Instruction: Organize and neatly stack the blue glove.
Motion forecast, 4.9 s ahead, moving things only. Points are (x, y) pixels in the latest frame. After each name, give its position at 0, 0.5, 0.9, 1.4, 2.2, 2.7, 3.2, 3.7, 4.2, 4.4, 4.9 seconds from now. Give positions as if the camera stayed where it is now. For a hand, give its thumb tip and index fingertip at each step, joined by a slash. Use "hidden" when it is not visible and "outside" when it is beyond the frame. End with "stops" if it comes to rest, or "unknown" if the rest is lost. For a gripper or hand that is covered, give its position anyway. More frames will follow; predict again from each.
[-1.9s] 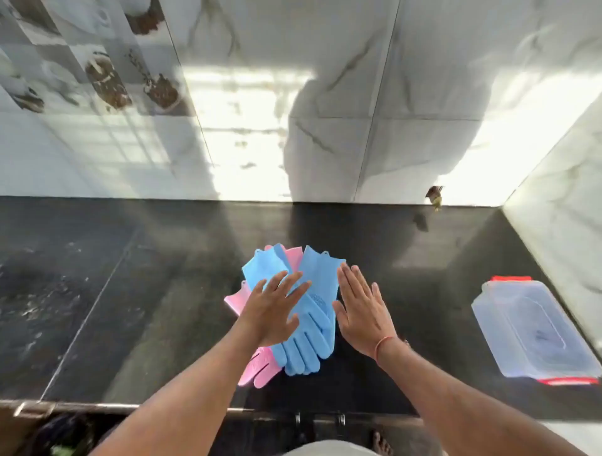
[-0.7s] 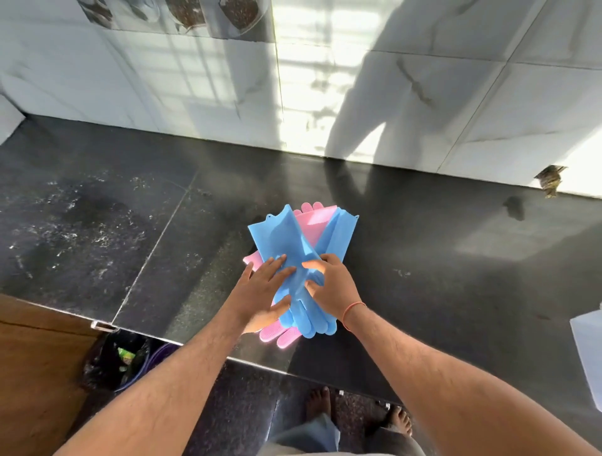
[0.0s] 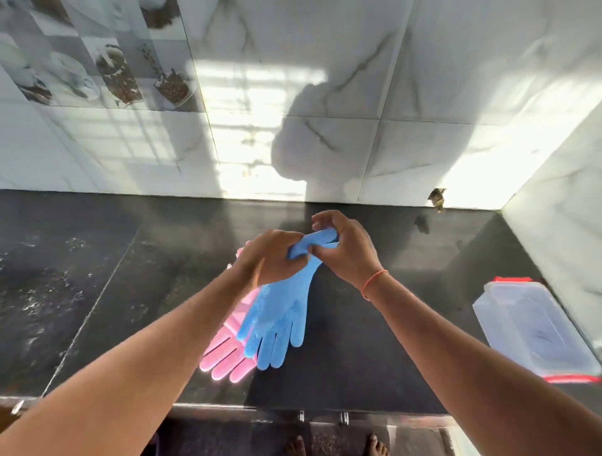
blue silicone glove: (287, 291) (385, 279) (409, 308) (370, 314) (361, 317) (362, 328) stops
blue silicone glove: (285, 284) (285, 284) (285, 284) (285, 284) (285, 284) (285, 284) (285, 303) (334, 306) (417, 274) (449, 261) (432, 295)
left hand: (304, 254)/(292, 257) (400, 285)/(402, 279) (393, 268)/(398, 273) (354, 273)/(352, 272) (351, 276)/(336, 263) (280, 277)/(271, 263) (265, 304)/(260, 298) (311, 300)/(326, 238) (430, 254)/(417, 264) (451, 240)/(448, 244) (423, 267)/(418, 265)
right hand: (310, 249)/(315, 219) (395, 246)/(379, 245) (415, 279)/(396, 275) (382, 356)/(377, 351) (373, 360)/(381, 368) (330, 324)/(334, 326) (285, 328)/(289, 331) (325, 282)/(329, 285) (430, 240)/(460, 206) (453, 275)/(452, 259) (442, 330)/(434, 333)

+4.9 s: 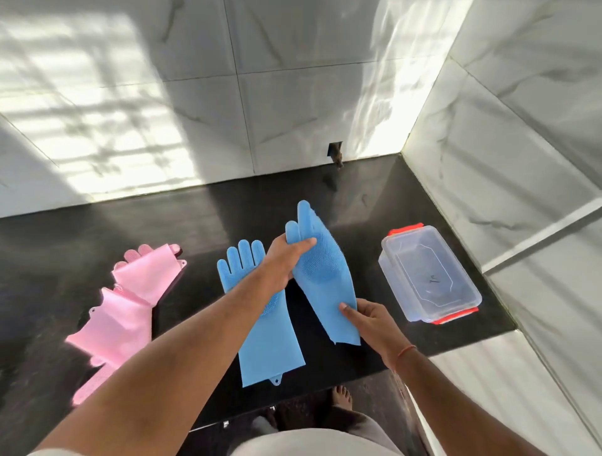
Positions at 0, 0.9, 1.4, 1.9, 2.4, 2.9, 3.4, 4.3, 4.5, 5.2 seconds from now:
blue silicone glove: (323, 271) (324, 291) (326, 292) (329, 295) (318, 291) (264, 298) (250, 307) (248, 310) (248, 309) (251, 314)
left hand: (316, 239)/(313, 237) (343, 297)/(340, 266) (340, 287)/(336, 261) (348, 248)/(330, 248) (317, 238)/(309, 244) (231, 261)/(233, 252) (218, 269)/(213, 263) (218, 274)/(214, 263) (216, 276)/(210, 265) (252, 371)/(242, 366)
right hand: (339, 302)/(334, 307) (346, 323)/(345, 320) (350, 328)/(363, 319) (355, 334)/(365, 332) (339, 337)/(344, 339) (279, 357)/(274, 347) (261, 371)/(252, 365) (252, 383)/(246, 375) (251, 385)/(245, 378) (292, 349)/(299, 331)

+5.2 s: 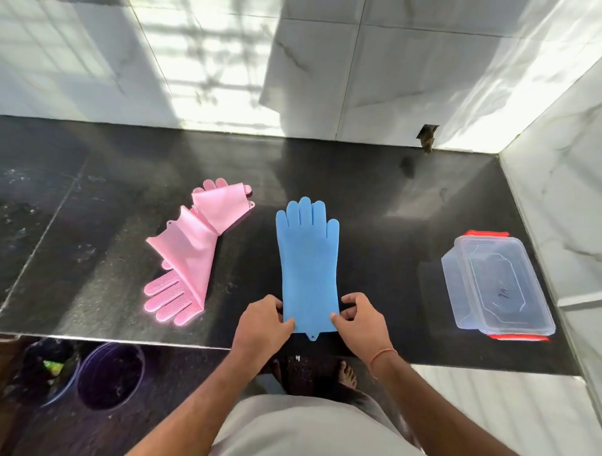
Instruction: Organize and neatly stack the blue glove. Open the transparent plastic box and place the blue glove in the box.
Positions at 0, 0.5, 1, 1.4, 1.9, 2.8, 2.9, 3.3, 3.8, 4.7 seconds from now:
blue silicone glove: (309, 268) (310, 287) (310, 288) (310, 284) (312, 278) (306, 268) (307, 269) (312, 270) stops
clear plastic box with red latches: (493, 287) (493, 287) (493, 287) (493, 287) (493, 287) (493, 287) (493, 287) (493, 287) (496, 287) (407, 256)
clear plastic lid: (503, 285) (503, 285) (503, 285) (503, 285) (503, 285) (503, 285) (503, 285) (503, 285) (505, 285) (410, 251)
left hand: (293, 319)/(285, 312) (285, 335)/(286, 339) (296, 342)/(306, 339) (307, 345)/(272, 298) (293, 288)/(292, 286) (289, 259)/(273, 264) (289, 258)/(273, 263) (346, 235)/(344, 225) (460, 237)/(450, 215) (368, 229)/(351, 253)
right hand: (334, 313)/(343, 299) (336, 337)/(334, 313) (333, 358)/(321, 312) (324, 328)/(313, 312) (323, 280)/(322, 290) (313, 249)/(334, 246) (317, 249)/(336, 244) (377, 269)/(386, 274) (482, 315)/(476, 333) (454, 262)/(445, 278)

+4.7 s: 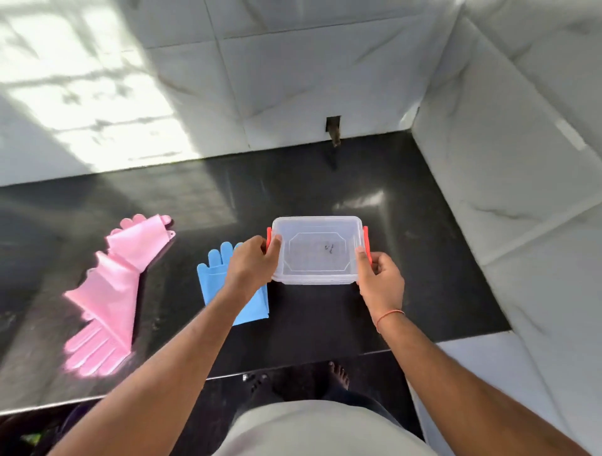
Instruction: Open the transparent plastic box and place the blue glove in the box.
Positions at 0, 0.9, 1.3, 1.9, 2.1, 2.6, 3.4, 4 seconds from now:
clear plastic box with red latches: (318, 252) (309, 256) (303, 259) (293, 263) (295, 264) (302, 266) (313, 265) (337, 267)
clear plastic lid: (318, 246) (309, 252) (304, 253) (298, 257) (299, 260) (317, 246) (377, 256) (411, 261)
left hand: (275, 234)/(266, 261) (248, 246)/(254, 254) (285, 288)/(248, 225) (289, 293)/(260, 226) (288, 292)/(267, 231) (278, 273)/(252, 229) (289, 262)/(293, 253) (309, 262)/(312, 250)
right hand: (360, 248)/(359, 264) (367, 243)/(359, 256) (309, 258)/(321, 205) (312, 295)/(282, 233) (310, 297)/(284, 233) (307, 262)/(309, 222) (391, 247)/(388, 243) (439, 256)/(437, 253)

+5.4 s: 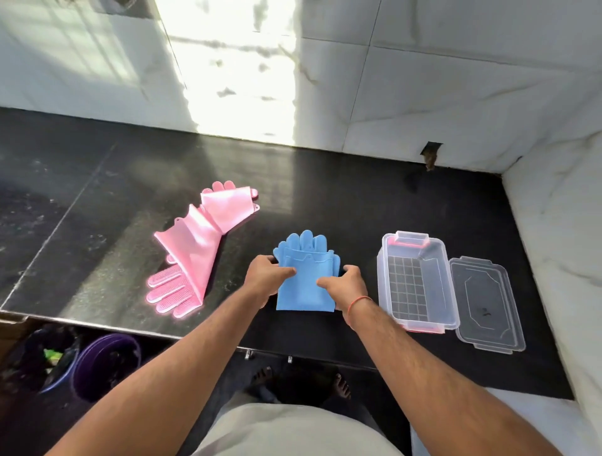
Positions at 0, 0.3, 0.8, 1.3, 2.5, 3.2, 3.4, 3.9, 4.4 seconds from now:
blue silicone glove: (307, 275) (302, 274) (354, 250) (420, 275) (411, 278) (398, 284) (397, 283) (400, 284) (414, 278)
left hand: (295, 271)/(287, 265) (297, 265)/(294, 257) (347, 236)/(341, 227) (411, 257)/(402, 253) (412, 264)/(442, 252) (401, 270)/(414, 261) (397, 276)/(410, 264) (403, 268)/(424, 256) (415, 257)/(430, 247)
right hand: (319, 283)/(339, 270) (310, 280)/(314, 275) (370, 247)/(382, 237) (441, 275)/(453, 267) (421, 288)/(421, 264) (403, 305)/(403, 272) (401, 306)/(400, 268) (402, 294)/(408, 270) (415, 285)/(422, 263)

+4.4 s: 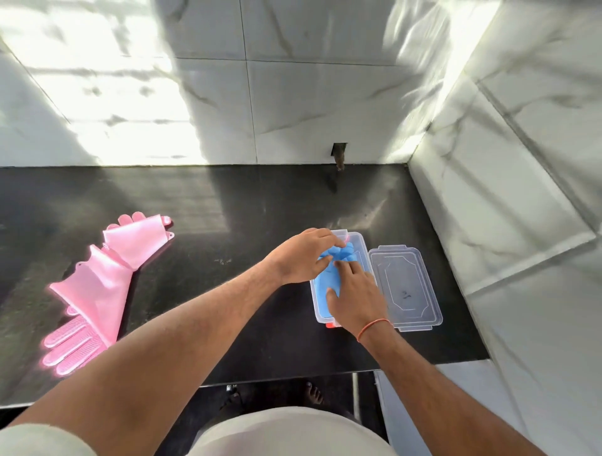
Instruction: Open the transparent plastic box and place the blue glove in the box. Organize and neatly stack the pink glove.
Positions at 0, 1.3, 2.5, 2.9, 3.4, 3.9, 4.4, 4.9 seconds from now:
pink silicone glove: (94, 301) (102, 297) (229, 294) (212, 301) (203, 302) stops
pink silicone glove: (137, 239) (137, 239) (137, 239) (137, 239) (137, 239) (137, 239) (139, 238) (159, 258)
left hand: (327, 256)/(341, 244) (74, 303)/(65, 294) (179, 283)/(187, 274) (180, 273)/(188, 255) (208, 301)/(208, 267) (171, 283)/(170, 254) (118, 258)/(118, 254) (145, 293)/(149, 289)
right hand: (331, 284)/(337, 261) (104, 319)/(112, 294) (223, 272)/(197, 279) (222, 323)/(222, 312) (219, 344)/(222, 327) (203, 319)/(220, 305) (141, 274)/(163, 272) (149, 260)/(153, 264)

